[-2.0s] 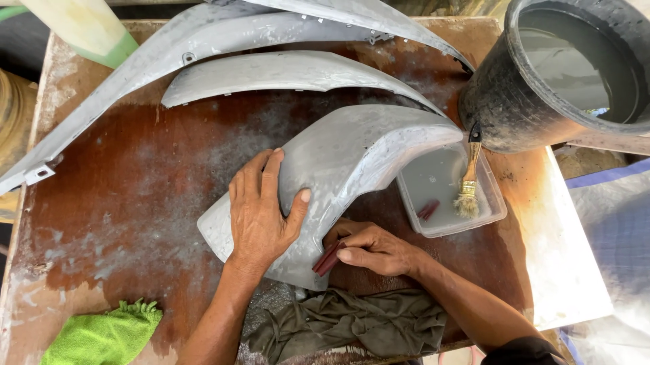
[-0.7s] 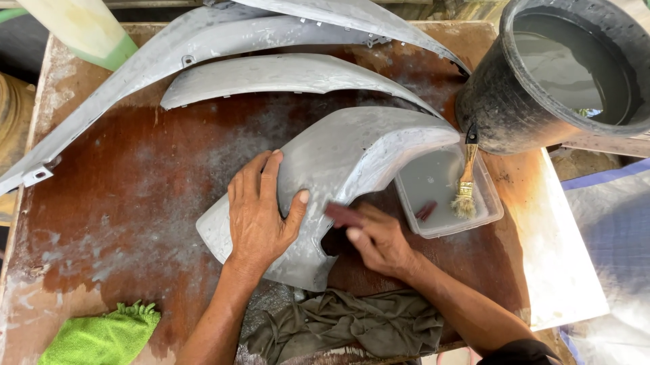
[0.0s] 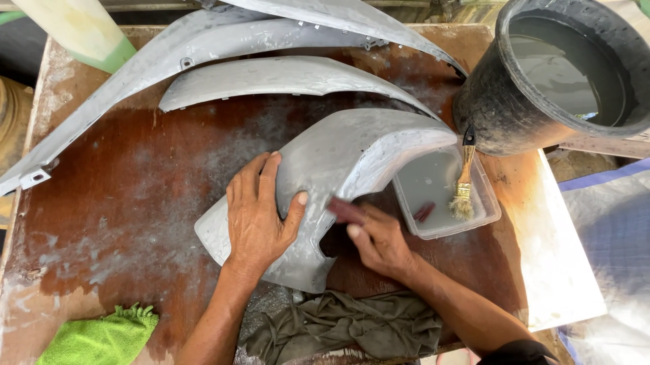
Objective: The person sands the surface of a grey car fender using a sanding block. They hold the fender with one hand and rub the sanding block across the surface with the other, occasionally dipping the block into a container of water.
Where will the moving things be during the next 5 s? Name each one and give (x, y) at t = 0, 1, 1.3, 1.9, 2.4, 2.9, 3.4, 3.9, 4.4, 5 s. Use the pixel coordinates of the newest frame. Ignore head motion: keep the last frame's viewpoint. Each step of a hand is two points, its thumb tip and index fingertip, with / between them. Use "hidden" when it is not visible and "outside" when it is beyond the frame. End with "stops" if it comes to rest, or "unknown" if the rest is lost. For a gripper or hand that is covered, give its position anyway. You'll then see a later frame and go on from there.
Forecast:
dark red sanding block: (346, 211) (357, 202) (359, 199) (367, 194) (361, 195) (353, 206) (340, 220) (342, 222) (433, 183) hidden
left hand: (306, 193)/(278, 155) (306, 194)/(279, 156) (306, 195)/(280, 156) (308, 194)/(281, 155) (308, 194)/(281, 156) (307, 195)/(280, 156) (305, 193)/(278, 155) (305, 193)/(279, 156) (426, 249)/(423, 220) (432, 210)/(418, 200)
right hand: (349, 226)/(327, 210) (360, 217)/(337, 218) (362, 214)/(338, 217) (369, 211)/(347, 191) (367, 209)/(343, 201) (356, 222)/(333, 217) (350, 231)/(327, 230) (357, 230)/(334, 234) (434, 191)/(435, 200) (432, 189)/(443, 197)

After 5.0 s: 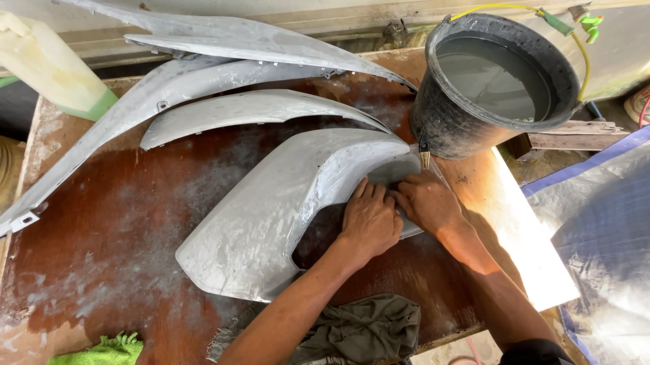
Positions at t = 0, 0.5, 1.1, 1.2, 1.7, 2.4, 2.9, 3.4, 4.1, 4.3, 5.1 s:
dark red sanding block: hidden hidden (330, 198) (331, 196) (355, 178) (365, 173) (369, 172) (384, 165) (351, 183) (367, 163) (351, 174)
left hand: (396, 213)/(385, 205) (397, 210)/(384, 209) (302, 171)/(279, 141) (306, 175)/(278, 144) (305, 178)/(276, 153) (303, 179)/(277, 155) stops
right hand: (396, 194)/(407, 200) (395, 194)/(411, 203) (330, 220)/(318, 190) (330, 217)/(318, 185) (341, 205)/(348, 164) (344, 203)/(359, 160) (351, 203)/(364, 160) (363, 191)/(381, 150) (341, 208)/(340, 171) (365, 182)/(359, 152) (349, 189)/(340, 163)

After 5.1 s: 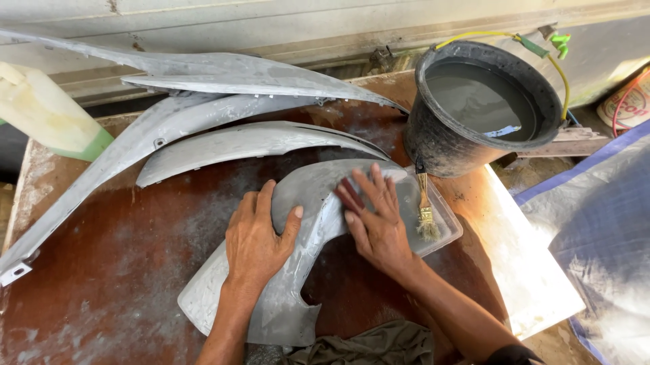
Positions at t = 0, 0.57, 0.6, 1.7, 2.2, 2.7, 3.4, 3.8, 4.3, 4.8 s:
dark red sanding block: (349, 197) (339, 215) (344, 207) (330, 225) (340, 213) (334, 230) (339, 235) (338, 234) (349, 217) (347, 221)
right hand: (349, 212)/(338, 187) (342, 226)/(329, 204) (345, 221)/(332, 199) (333, 240)/(319, 217) (338, 231)/(333, 203) (332, 248)/(325, 225) (337, 255)/(333, 231) (337, 254)/(334, 233) (347, 235)/(346, 215) (344, 239)/(340, 212)

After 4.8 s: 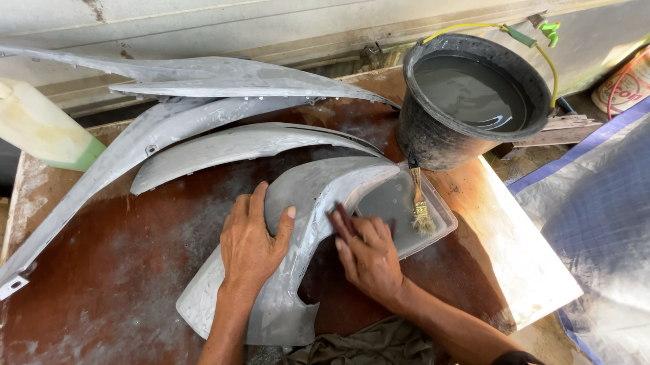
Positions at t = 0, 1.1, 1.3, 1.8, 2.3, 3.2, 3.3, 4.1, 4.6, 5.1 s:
dark red sanding block: (341, 222) (336, 232) (339, 216) (334, 233) (342, 211) (362, 202) (362, 202) (337, 236) (330, 242) (329, 228)
left hand: (292, 210)/(265, 187) (291, 210)/(262, 189) (292, 210)/(265, 188) (293, 210)/(264, 188) (292, 211)/(265, 188) (334, 225)/(293, 183) (336, 224)/(292, 183) (328, 265)/(294, 192) (281, 217)/(255, 192) (275, 211)/(255, 199)
right hand: (340, 240)/(334, 213) (327, 258)/(330, 220) (326, 246)/(330, 205) (321, 262)/(323, 220) (330, 243)/(334, 200) (352, 228)/(354, 189) (353, 228)/(353, 190) (333, 260)/(329, 224) (328, 260)/(320, 234) (326, 249)/(317, 222)

